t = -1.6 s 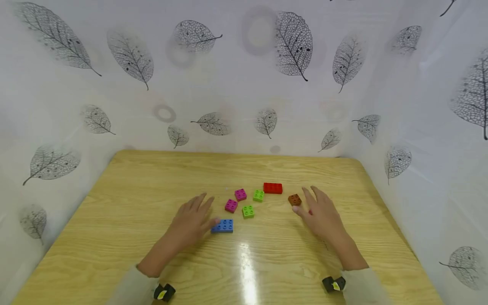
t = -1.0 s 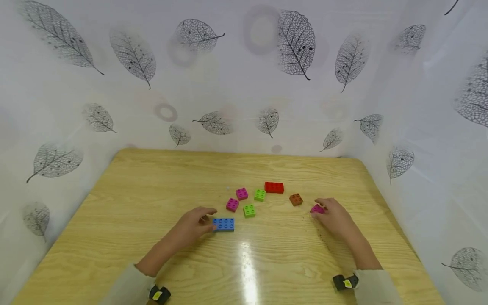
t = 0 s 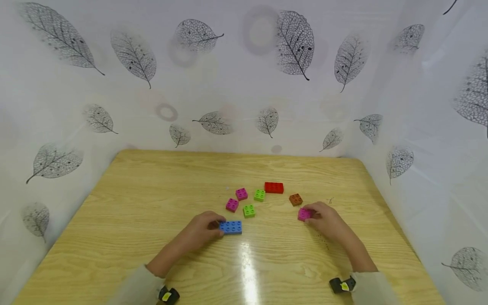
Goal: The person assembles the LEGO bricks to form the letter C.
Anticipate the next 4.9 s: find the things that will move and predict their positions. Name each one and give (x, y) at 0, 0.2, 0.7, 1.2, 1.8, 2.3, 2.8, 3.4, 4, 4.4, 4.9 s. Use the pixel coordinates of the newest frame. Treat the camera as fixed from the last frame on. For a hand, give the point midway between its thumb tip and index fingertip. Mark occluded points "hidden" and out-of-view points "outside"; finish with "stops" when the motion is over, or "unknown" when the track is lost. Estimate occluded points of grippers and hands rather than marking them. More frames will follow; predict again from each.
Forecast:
long blue LEGO brick: (231, 228) (235, 229) (244, 231) (251, 231) stops
square magenta LEGO brick: (304, 214) (298, 217) (281, 220) (270, 225) (264, 227) stops
left hand: (224, 228) (229, 228) (239, 230) (245, 231) (247, 229) (248, 230) (247, 230) (247, 225) (250, 209) stops
right hand: (305, 215) (298, 217) (280, 220) (268, 226) (262, 229) stops

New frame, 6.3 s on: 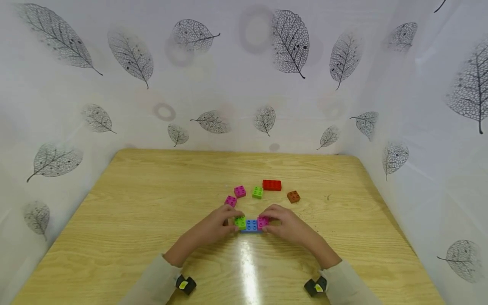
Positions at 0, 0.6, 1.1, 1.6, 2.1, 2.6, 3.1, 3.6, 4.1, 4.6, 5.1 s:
square magenta LEGO brick: (230, 201) (230, 201) (230, 201) (230, 201) (230, 202) (230, 202) (230, 203) (230, 204) (236, 210) (239, 218) (240, 220)
left hand: (241, 222) (243, 224) (243, 223) (233, 206) (230, 202) (232, 203) (230, 203) (230, 204) (236, 212) (240, 219) (242, 220)

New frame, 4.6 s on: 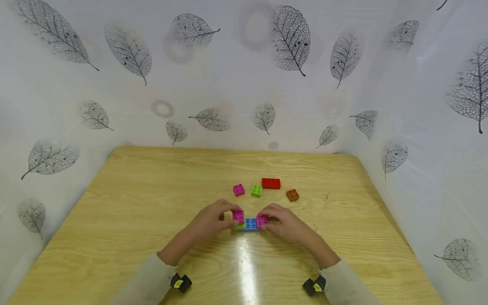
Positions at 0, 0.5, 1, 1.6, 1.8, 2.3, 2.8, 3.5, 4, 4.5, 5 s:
left hand: (239, 218) (241, 219) (241, 220) (242, 219) (240, 213) (237, 192) (244, 186) (255, 188) (256, 191) (255, 188) (252, 192)

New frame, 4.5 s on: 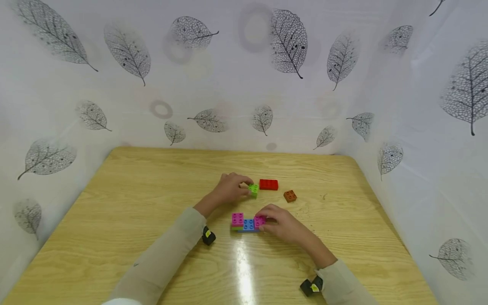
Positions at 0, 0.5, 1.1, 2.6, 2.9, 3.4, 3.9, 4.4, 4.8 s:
square lime green LEGO brick: (253, 191) (250, 193) (241, 201) (239, 214) stops
left hand: (252, 189) (250, 193) (241, 201) (239, 214) (240, 214) (239, 212) (234, 195) (237, 186) (239, 190)

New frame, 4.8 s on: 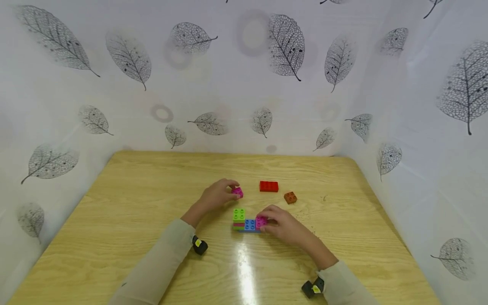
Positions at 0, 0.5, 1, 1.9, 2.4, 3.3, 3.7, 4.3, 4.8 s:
square magenta LEGO brick: (237, 192) (237, 192) (234, 193) (235, 202) (237, 209) stops
left hand: (239, 192) (238, 194) (236, 194) (236, 202) (237, 210) stops
right hand: (258, 224) (258, 224) (258, 224) (257, 224) (258, 224) (258, 224) (258, 224) (243, 211) (239, 213)

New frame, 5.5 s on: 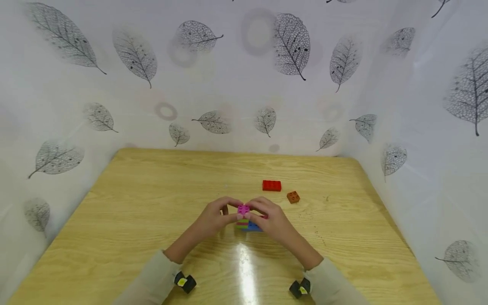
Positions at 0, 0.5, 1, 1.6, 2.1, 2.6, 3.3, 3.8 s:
right hand: (243, 213) (245, 213) (257, 201) (270, 184) (269, 185) (269, 184) (267, 189) (264, 195)

